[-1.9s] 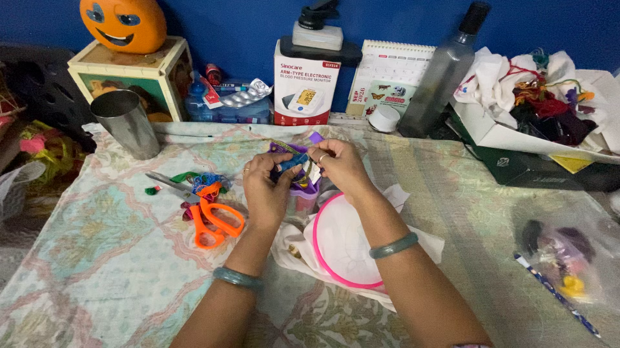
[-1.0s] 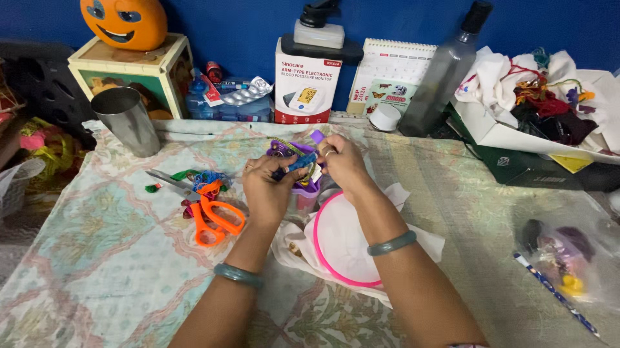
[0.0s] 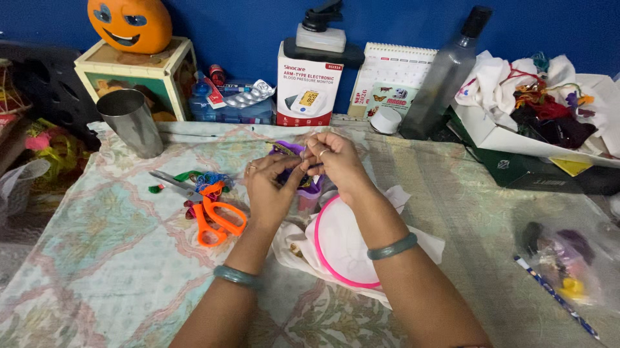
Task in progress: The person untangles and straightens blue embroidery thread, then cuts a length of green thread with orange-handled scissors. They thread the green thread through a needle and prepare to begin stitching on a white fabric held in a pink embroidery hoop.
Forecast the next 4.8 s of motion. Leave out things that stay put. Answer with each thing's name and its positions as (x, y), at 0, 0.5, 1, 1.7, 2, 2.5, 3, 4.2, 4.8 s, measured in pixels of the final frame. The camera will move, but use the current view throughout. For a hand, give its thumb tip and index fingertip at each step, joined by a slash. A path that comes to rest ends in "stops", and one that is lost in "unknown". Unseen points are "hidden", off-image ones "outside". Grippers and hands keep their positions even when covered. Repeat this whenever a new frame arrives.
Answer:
blue thread spool: (290, 172) (294, 171) (298, 170) (290, 170) (288, 168) (279, 166) (281, 166) (273, 143) (266, 141)
left hand: (305, 167)/(299, 163) (285, 152)/(279, 156) (291, 156)/(282, 160) (296, 175)/(284, 167) (293, 172)/(284, 165) (286, 169)/(275, 163) (286, 172)/(277, 163) (271, 146)/(271, 143) (265, 144)/(263, 139)
right hand: (311, 139)/(306, 145) (317, 139)/(312, 144) (323, 138)/(321, 132) (320, 143)/(321, 141) (333, 132)/(327, 131) (344, 125)/(338, 126) (349, 127)/(350, 122) (279, 153)/(280, 153) (319, 131)/(316, 138)

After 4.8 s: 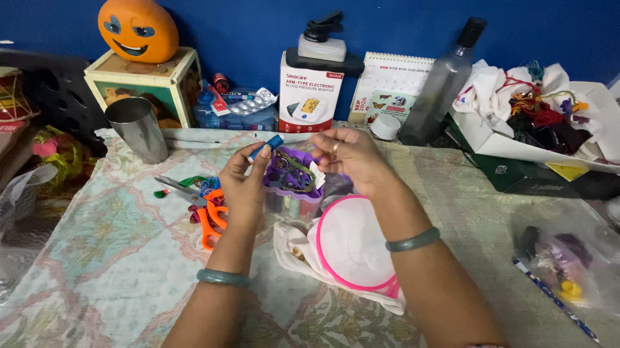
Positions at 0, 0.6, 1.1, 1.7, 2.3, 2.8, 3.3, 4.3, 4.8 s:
blue thread spool: (267, 147) (284, 150) (272, 154) (262, 143) (284, 154) (262, 147) (272, 151) hidden hidden
left hand: (267, 150)/(264, 145) (282, 163)/(277, 145) (267, 157)/(268, 151) (258, 149)/(256, 138) (268, 151)/(273, 150) (248, 148)/(252, 143) (260, 150)/(264, 150) (303, 157)/(315, 171) (305, 166)/(314, 168)
right hand: (319, 137)/(315, 144) (351, 130)/(341, 123) (388, 117)/(382, 115) (346, 129)/(342, 126) (290, 142)/(286, 134) (291, 175)/(302, 175) (328, 121)/(317, 126) (327, 166)/(325, 171) (314, 207)/(317, 211)

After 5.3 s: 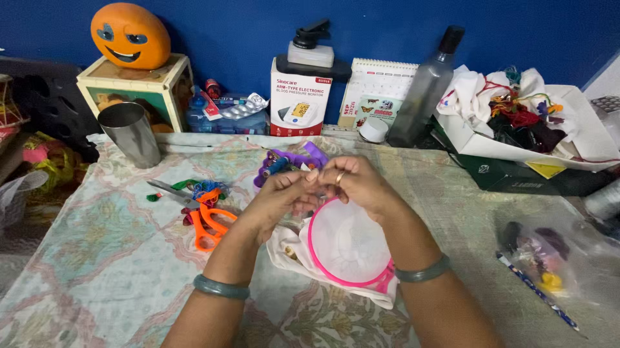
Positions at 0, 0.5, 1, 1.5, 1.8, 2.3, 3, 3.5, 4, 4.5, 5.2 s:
thin sewing needle: hidden (324, 200) (323, 201) (323, 209) (320, 207) (314, 209) (318, 213) hidden hidden hidden (320, 199)
left hand: (313, 175)/(324, 186) (326, 207)/(328, 199) (319, 211)/(323, 189) (322, 219)/(322, 186) (319, 216)/(321, 183) (308, 217)/(315, 185) (315, 221)/(319, 186) (316, 231)/(327, 205) (317, 224)/(323, 203) (317, 211)/(316, 203) (317, 207)/(317, 173)
right hand: (322, 176)/(322, 183) (332, 169)/(333, 175) (359, 158)/(357, 156) (329, 207)/(328, 202) (342, 193)/(340, 191) (346, 188)/(343, 183) (327, 214)/(326, 205) (354, 193)/(356, 187) (346, 194)/(338, 187) (336, 197)/(332, 201) (356, 176)/(349, 186)

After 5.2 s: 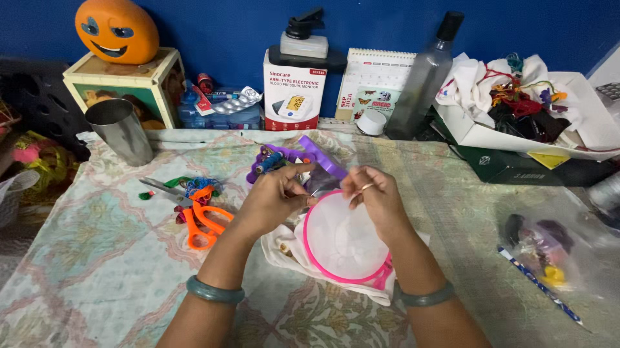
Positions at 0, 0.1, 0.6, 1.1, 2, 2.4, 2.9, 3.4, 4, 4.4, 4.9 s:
thin sewing needle: (315, 194) (318, 195) hidden hidden (129, 242) (136, 257) (178, 287) (194, 289) (201, 288) (194, 292) (166, 228)
left hand: (312, 203)/(312, 167) (316, 204)/(315, 167) (302, 204)/(309, 195) (195, 237)/(202, 224) (119, 252)/(124, 236) (126, 273)/(131, 256) (174, 295)/(169, 281) (179, 299)/(188, 267) (188, 299)/(190, 272) (176, 303)/(182, 271) (109, 279)/(106, 259)
right hand: (353, 170)/(346, 180) (337, 185)/(334, 175) (331, 194)/(329, 199) (272, 208)/(266, 206) (235, 332)/(220, 333) (209, 328)/(217, 332) (186, 287)/(184, 278) (219, 249)/(214, 253) (210, 285)/(206, 280) (243, 255)/(240, 247) (425, 173)/(421, 175)

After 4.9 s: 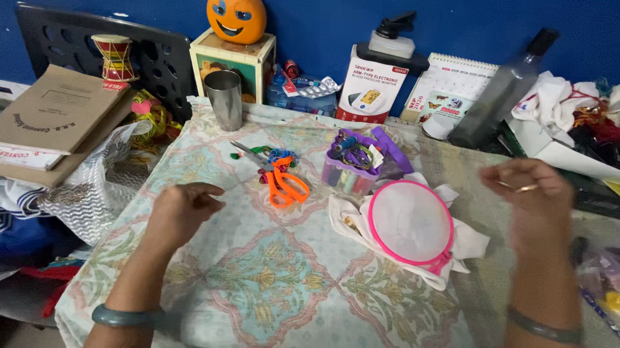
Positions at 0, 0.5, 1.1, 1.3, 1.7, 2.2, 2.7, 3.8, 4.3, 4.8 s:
tangled blue embroidery thread: (281, 156) (281, 156) (281, 156) (281, 156) (281, 156) (281, 156) (273, 152) (325, 175) (337, 186) (331, 167)
thin sewing needle: (271, 176) (255, 134) hidden hidden hidden hidden hidden hidden hidden hidden
left hand: (220, 207)/(219, 192) (255, 140)/(255, 139) (288, 171)/(286, 166) (295, 176)/(299, 169) (286, 169)/(287, 163) (277, 163)/(279, 156) (246, 150)/(249, 144) (297, 162)/(304, 180) (321, 191)/(308, 201) (278, 187)/(258, 192)
right hand: (509, 170)/(505, 172) (448, 161)/(467, 151) (430, 221)/(427, 216) (427, 246)/(422, 230) (349, 296)/(346, 287) (317, 221)/(317, 213) (284, 147)/(276, 141) (337, 154)/(331, 157) (351, 162)/(344, 168) (357, 160)/(351, 162)

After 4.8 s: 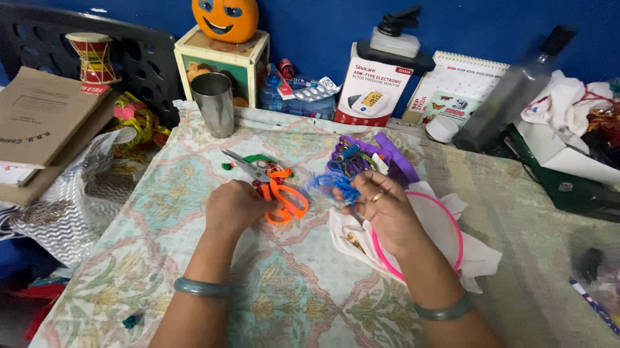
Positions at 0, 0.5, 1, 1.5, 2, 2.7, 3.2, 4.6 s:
tangled blue embroidery thread: (334, 187) (318, 221) (322, 225) (327, 222) (292, 210) (309, 223) (307, 223) (310, 199)
orange-handled scissors: (268, 182) (265, 184) (241, 187) stops
left hand: (276, 206)/(254, 211) (271, 207)/(252, 212) (223, 171)/(217, 178) (322, 222)/(319, 221) (288, 194)/(285, 197) (308, 216)/(306, 217) (305, 216)/(304, 215) (287, 182)/(286, 193)
right hand: (363, 180)/(356, 182) (330, 208)/(330, 207) (333, 200)/(326, 203) (337, 198)/(330, 200) (300, 229)/(304, 235) (389, 235)/(384, 226) (441, 260)/(435, 254) (320, 191)/(315, 194)

